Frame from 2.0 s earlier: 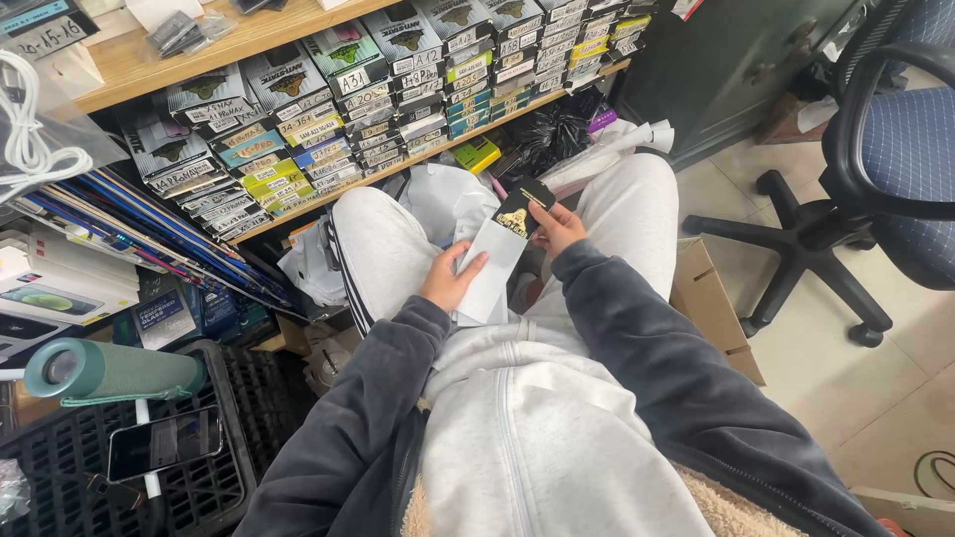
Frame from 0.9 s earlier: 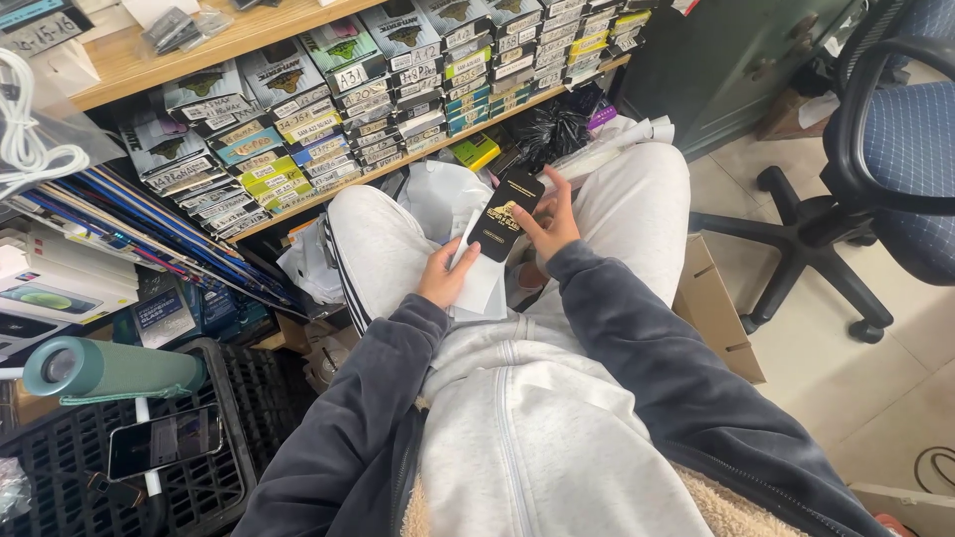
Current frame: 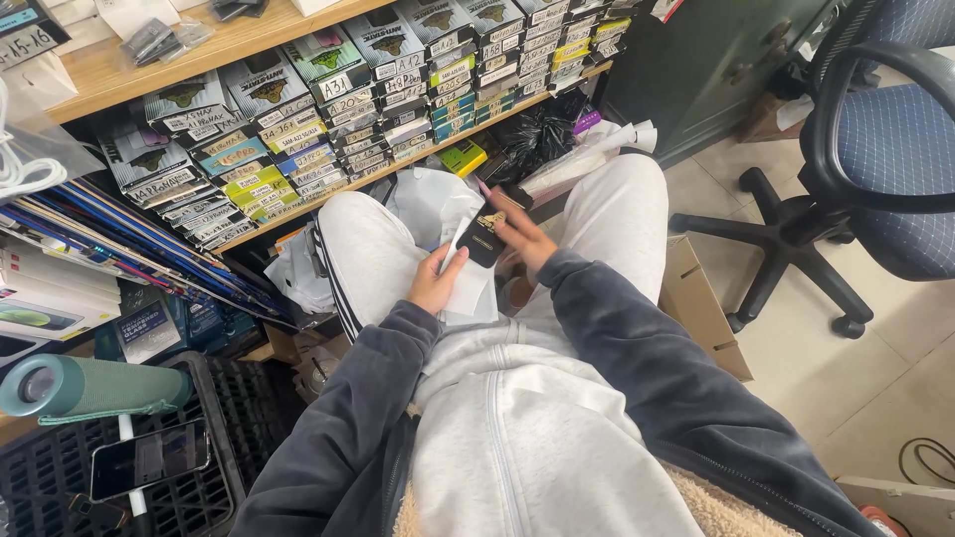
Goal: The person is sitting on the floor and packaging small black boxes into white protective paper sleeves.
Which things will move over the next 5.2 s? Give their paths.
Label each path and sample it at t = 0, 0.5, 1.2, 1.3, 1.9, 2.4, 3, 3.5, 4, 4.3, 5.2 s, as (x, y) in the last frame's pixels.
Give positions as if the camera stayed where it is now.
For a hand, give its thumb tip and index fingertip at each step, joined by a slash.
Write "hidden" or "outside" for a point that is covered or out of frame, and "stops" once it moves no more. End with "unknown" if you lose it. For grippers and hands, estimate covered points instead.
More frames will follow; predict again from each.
black screen protector with gold logo: (494, 225) (492, 225) (483, 223) (479, 218) (471, 218) (467, 211) (469, 212) (489, 225) stops
white paper sleeve: (455, 251) (455, 250) (447, 249) (443, 247) (439, 243) (437, 238) (439, 241) (452, 251) stops
left hand: (469, 251)/(472, 250) (470, 251)/(472, 250) (460, 246)/(464, 247) (457, 243)/(457, 240) (455, 243)/(455, 236) (449, 241)/(449, 233) (453, 242)/(451, 235) (466, 247)/(467, 243) stops
right hand: (496, 221)/(493, 193) (510, 211)/(518, 181) (502, 217)/(504, 187) (485, 235)/(481, 206) (495, 216)/(484, 205) (479, 249)/(462, 233) (484, 244)/(470, 250) (503, 212)/(516, 181) (480, 241)/(468, 226) (500, 216)/(508, 184) (479, 242)/(472, 217)

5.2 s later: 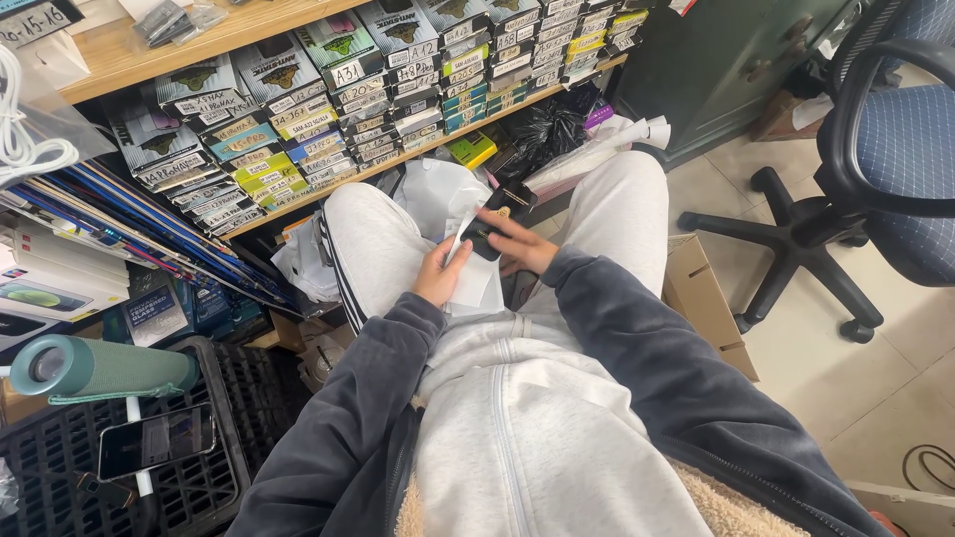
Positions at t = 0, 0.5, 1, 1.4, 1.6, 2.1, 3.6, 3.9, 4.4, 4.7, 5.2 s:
black screen protector with gold logo: (498, 218) (501, 222) (497, 217) (494, 215) (494, 213) (490, 215) (478, 206) (502, 218) stops
left hand: (472, 244)/(476, 245) (476, 245)/(479, 244) (471, 244)/(473, 240) (470, 242)/(474, 239) (470, 242)/(475, 240) (468, 240)/(471, 239) (461, 232)/(460, 227) (475, 243)/(475, 239) (474, 242)/(477, 240) (476, 243)/(479, 246) (471, 239)/(473, 236)
right hand: (489, 236)/(481, 211) (514, 206)/(522, 177) (490, 228)/(480, 208) (495, 227)/(491, 199) (483, 238)/(467, 227) (501, 215)/(497, 188) (500, 215)/(484, 214) (514, 205)/(526, 171) (485, 235)/(473, 221) (513, 205)/(524, 175) (492, 230)/(480, 213)

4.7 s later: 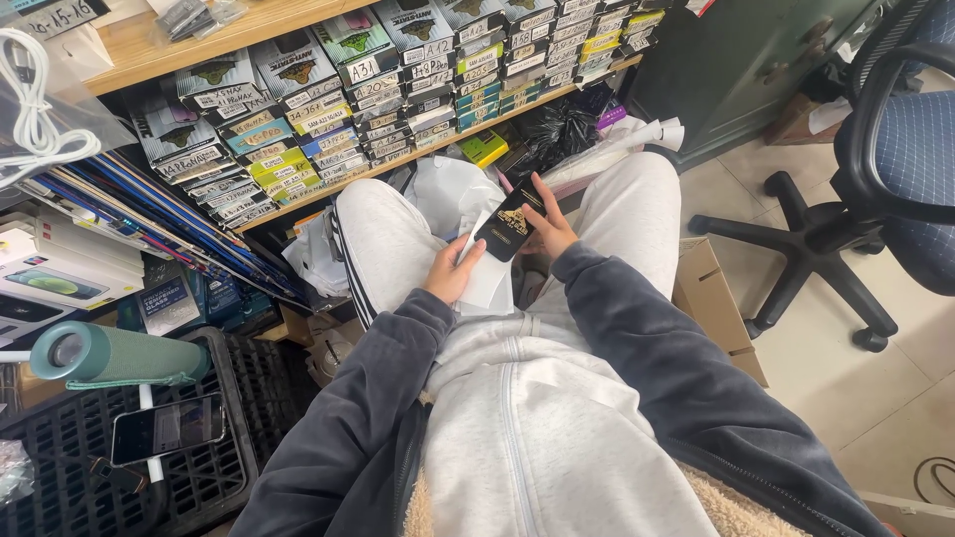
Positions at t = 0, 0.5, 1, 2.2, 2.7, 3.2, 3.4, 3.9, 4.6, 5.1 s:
right hand: (525, 205)/(537, 176) (503, 230)/(492, 213) (510, 222)/(507, 193) (522, 206)/(533, 176) (512, 215)/(507, 192) (494, 261)/(480, 235) (502, 228)/(495, 206) (511, 231)/(505, 205) (496, 249)/(480, 233) (518, 217)/(513, 191)

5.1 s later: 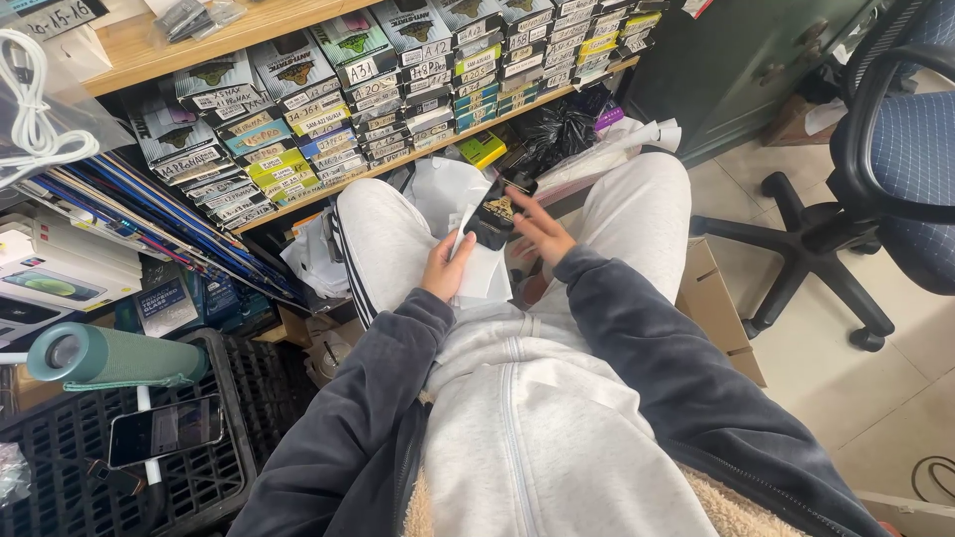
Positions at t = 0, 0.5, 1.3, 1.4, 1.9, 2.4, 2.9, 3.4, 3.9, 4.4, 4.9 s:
black screen protector with gold logo: (498, 212) (491, 203) (507, 216) (508, 219) (509, 218) (505, 219) (508, 218) (510, 224) (540, 188) (528, 193) (531, 193)
white paper sleeve: (460, 239) (457, 232) (464, 240) (466, 242) (462, 248) (469, 241) (473, 255) (480, 279) (488, 271) stops
stack of white paper sleeves: (483, 274) (480, 272) (483, 283) (484, 285) (483, 285) (483, 286) (487, 290) (489, 294) stops
right hand: (516, 215)/(512, 189) (506, 226)/(489, 227) (498, 235)/(484, 222) (513, 213)/(509, 190) (490, 251)/(477, 231) (524, 207)/(535, 200) (518, 217)/(515, 211) (519, 219)/(515, 210) (548, 193)/(548, 188) (537, 198)/(537, 194) (540, 199)/(540, 192)

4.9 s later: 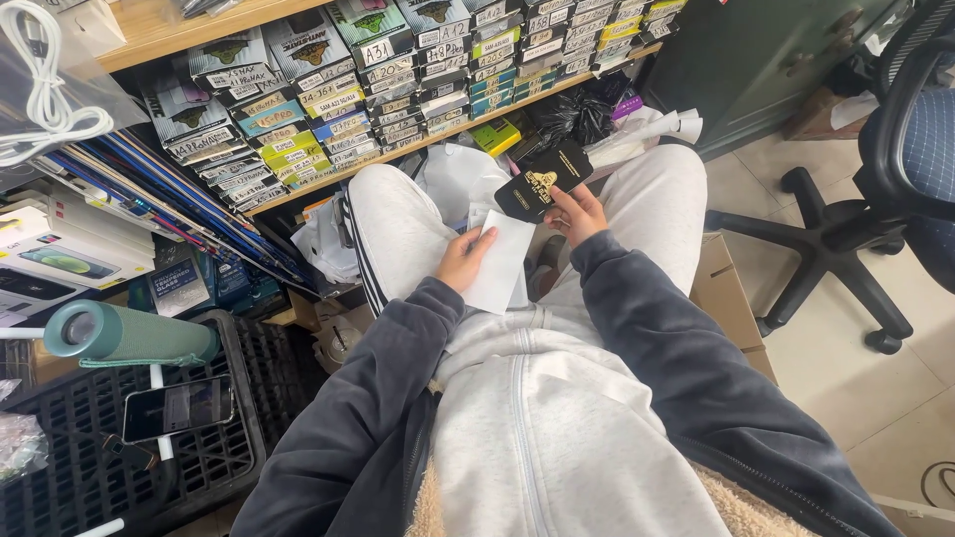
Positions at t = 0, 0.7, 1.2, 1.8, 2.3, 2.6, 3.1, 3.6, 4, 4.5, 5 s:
black screen protector with gold logo: (543, 183) (533, 201) (527, 212) (514, 224) (505, 242) hidden hidden hidden hidden hidden hidden
white paper sleeve: (498, 261) (505, 263) (503, 266) (503, 267) (503, 263) (498, 265) (635, 180) (724, 311) (662, 341) hidden hidden
stack of white paper sleeves: (504, 282) (507, 280) (508, 283) (509, 282) (508, 278) (507, 279) (500, 268) (506, 265) (508, 263) (502, 265) (501, 268)
left hand: (497, 232)/(499, 234) (503, 234)/(501, 234) (507, 233)/(500, 233) (505, 233)/(499, 233) (503, 229)/(497, 229) (500, 229)/(490, 228) (512, 261)/(515, 246) (516, 258)/(519, 246) (518, 257)/(520, 246) (509, 255)/(516, 247) (501, 256)/(512, 246)
right hand: (553, 190)/(552, 183) (544, 206)/(542, 197) (545, 206)/(555, 172) (539, 210)/(536, 187) (530, 219)/(523, 205) (523, 236)/(517, 221) (681, 169)/(689, 160) (755, 312)/(757, 315) (683, 349)/(681, 347) (679, 320)/(679, 317) (569, 182)/(566, 177)

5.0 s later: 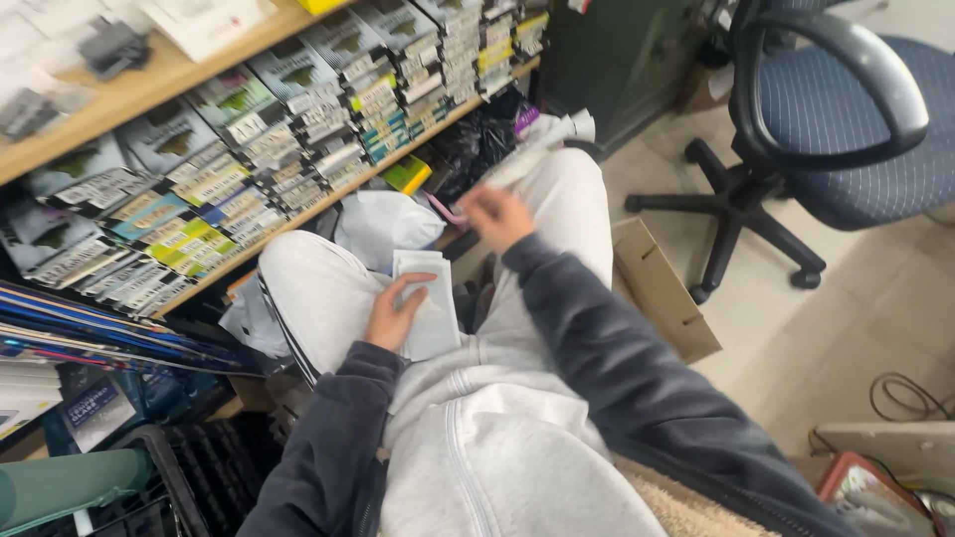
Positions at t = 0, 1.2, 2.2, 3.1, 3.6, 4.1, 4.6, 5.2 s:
black screen protector with gold logo: hidden hidden (450, 243) (461, 221) (442, 245) stops
right hand: (468, 208)/(464, 204) (451, 242)/(450, 252) (447, 241)/(452, 246) (469, 204)/(478, 224) (449, 231)/(468, 194) (428, 294)/(410, 272) (438, 243)/(438, 208) (449, 232)/(456, 197)

